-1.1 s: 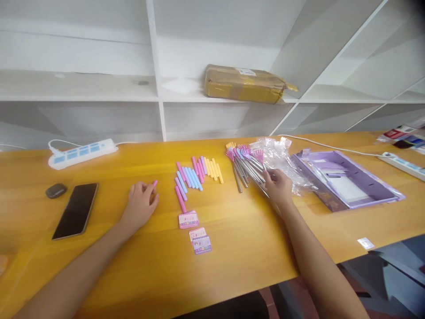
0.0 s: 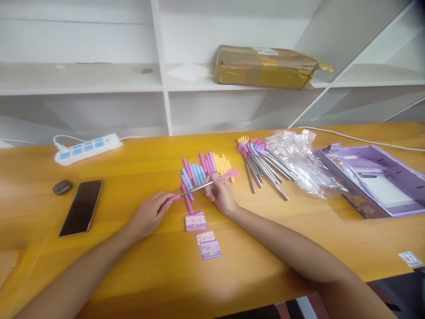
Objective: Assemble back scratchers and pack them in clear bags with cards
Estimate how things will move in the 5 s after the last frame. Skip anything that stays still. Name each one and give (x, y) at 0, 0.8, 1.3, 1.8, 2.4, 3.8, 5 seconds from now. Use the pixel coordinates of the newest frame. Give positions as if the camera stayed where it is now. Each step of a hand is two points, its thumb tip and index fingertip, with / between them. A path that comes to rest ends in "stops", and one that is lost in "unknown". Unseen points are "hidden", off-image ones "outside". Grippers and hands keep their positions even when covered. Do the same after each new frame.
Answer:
pink handle grip: (172, 199) (172, 202) (171, 205) (172, 202) (175, 202) (178, 207) (178, 203)
telescopic metal back scratcher with pink claw: (207, 184) (206, 188) (206, 193) (205, 189) (204, 189) (201, 203) (262, 161)
left hand: (171, 202)/(177, 198) (170, 203)/(179, 199) (171, 206)/(179, 203) (172, 203)/(177, 200) (171, 205)/(177, 204) (175, 208)/(181, 210) (176, 205)/(173, 216)
right hand: (213, 174)/(207, 183) (211, 180)/(204, 190) (207, 188)/(197, 199) (232, 168)/(213, 179) (229, 170)/(213, 183) (210, 193)/(190, 202) (340, 120)/(334, 134)

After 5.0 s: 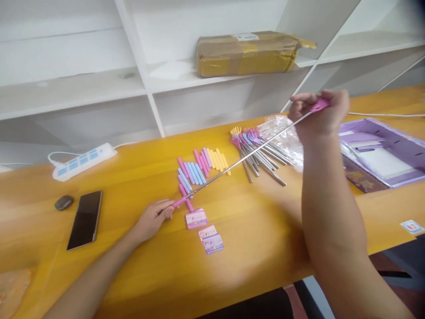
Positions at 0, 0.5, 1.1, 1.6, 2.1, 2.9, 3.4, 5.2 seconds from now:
telescopic metal back scratcher with pink claw: (252, 152) (293, 149) (291, 151) (286, 151) (248, 153) (202, 174) (193, 188) (303, 154)

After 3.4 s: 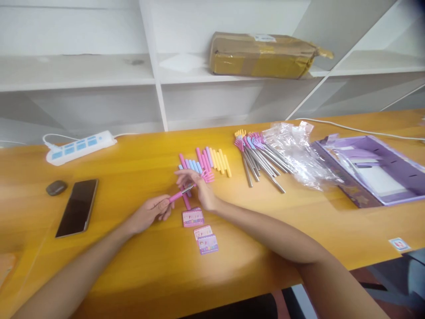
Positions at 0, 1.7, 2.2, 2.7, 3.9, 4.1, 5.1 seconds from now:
pink handle grip: (173, 198) (178, 205) (176, 204) (176, 204) (177, 198) (178, 198) (184, 211)
telescopic metal back scratcher with pink claw: (193, 185) (309, 162) (304, 161) (291, 151) (194, 186) (195, 186) (315, 170)
left hand: (169, 199)/(171, 211) (174, 207)/(174, 219) (172, 205)/(174, 216) (171, 204)/(174, 216) (172, 202)/(173, 213) (173, 204)/(174, 214) (180, 212)/(174, 226)

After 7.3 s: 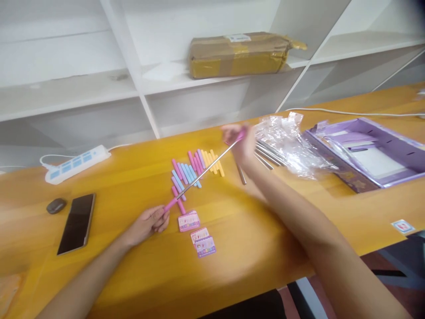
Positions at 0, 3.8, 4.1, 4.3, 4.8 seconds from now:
pink handle grip: (169, 206) hidden hidden hidden (181, 184)
telescopic metal back scratcher with pink claw: (211, 166) (179, 196) (168, 190) (161, 186) (207, 161)
clear plastic bag: hidden (119, 202) (131, 212) (144, 209) (141, 207)
left hand: (163, 209)/(162, 223) (167, 222)/(169, 214) unknown
right hand: (245, 119)/(221, 134) (146, 228)/(130, 202) (153, 209)/(152, 207) (166, 189)/(175, 186) (199, 168)/(194, 178)

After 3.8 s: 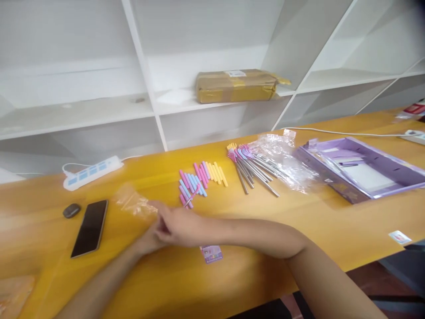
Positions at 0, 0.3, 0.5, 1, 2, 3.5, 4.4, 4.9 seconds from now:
pink handle grip: hidden hidden hidden (193, 190) hidden hidden (196, 219) (185, 228)
telescopic metal back scratcher with pink claw: (188, 203) (179, 197) (173, 192) (216, 170) (197, 215) (191, 219) (174, 213) (166, 209)
clear plastic bag: (138, 204) (149, 213) (156, 214) (155, 211) (147, 209) (160, 215) (162, 209) (157, 199)
right hand: (160, 230)/(148, 205) (169, 212)/(167, 209) (179, 194)/(185, 193) (210, 175)/(204, 185) (200, 213)/(206, 217) (198, 220)/(200, 218) (198, 223)/(194, 214) (196, 253)/(195, 242)

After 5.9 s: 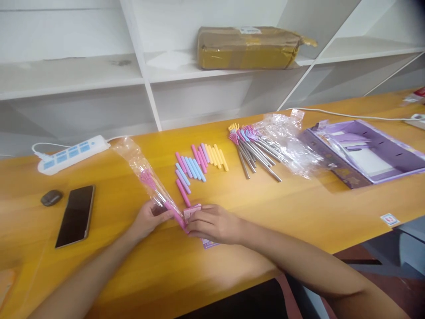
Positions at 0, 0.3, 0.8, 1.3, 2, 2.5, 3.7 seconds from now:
pink handle grip: (177, 215) (180, 217) (180, 221) (170, 207) (171, 208) (176, 214) (178, 215)
telescopic metal back scratcher with pink claw: (157, 191) (164, 187) (171, 190) (154, 181) (155, 183) (157, 192) (157, 194)
clear plastic bag: (147, 177) (163, 187) (170, 192) (157, 187) (154, 181) (157, 192) (155, 192)
left hand: (174, 212)/(171, 211) (183, 227)/(184, 223) (186, 237)/(186, 233) (180, 219)/(178, 217) (182, 219)/(182, 216) (185, 236)/(183, 224) (187, 228)/(188, 222)
right hand: (189, 234)/(189, 230) (189, 236)/(195, 233) (189, 240)/(196, 237) (190, 241)/(199, 232) (191, 228)/(190, 226) (190, 226)/(192, 221) (187, 228)/(201, 224)

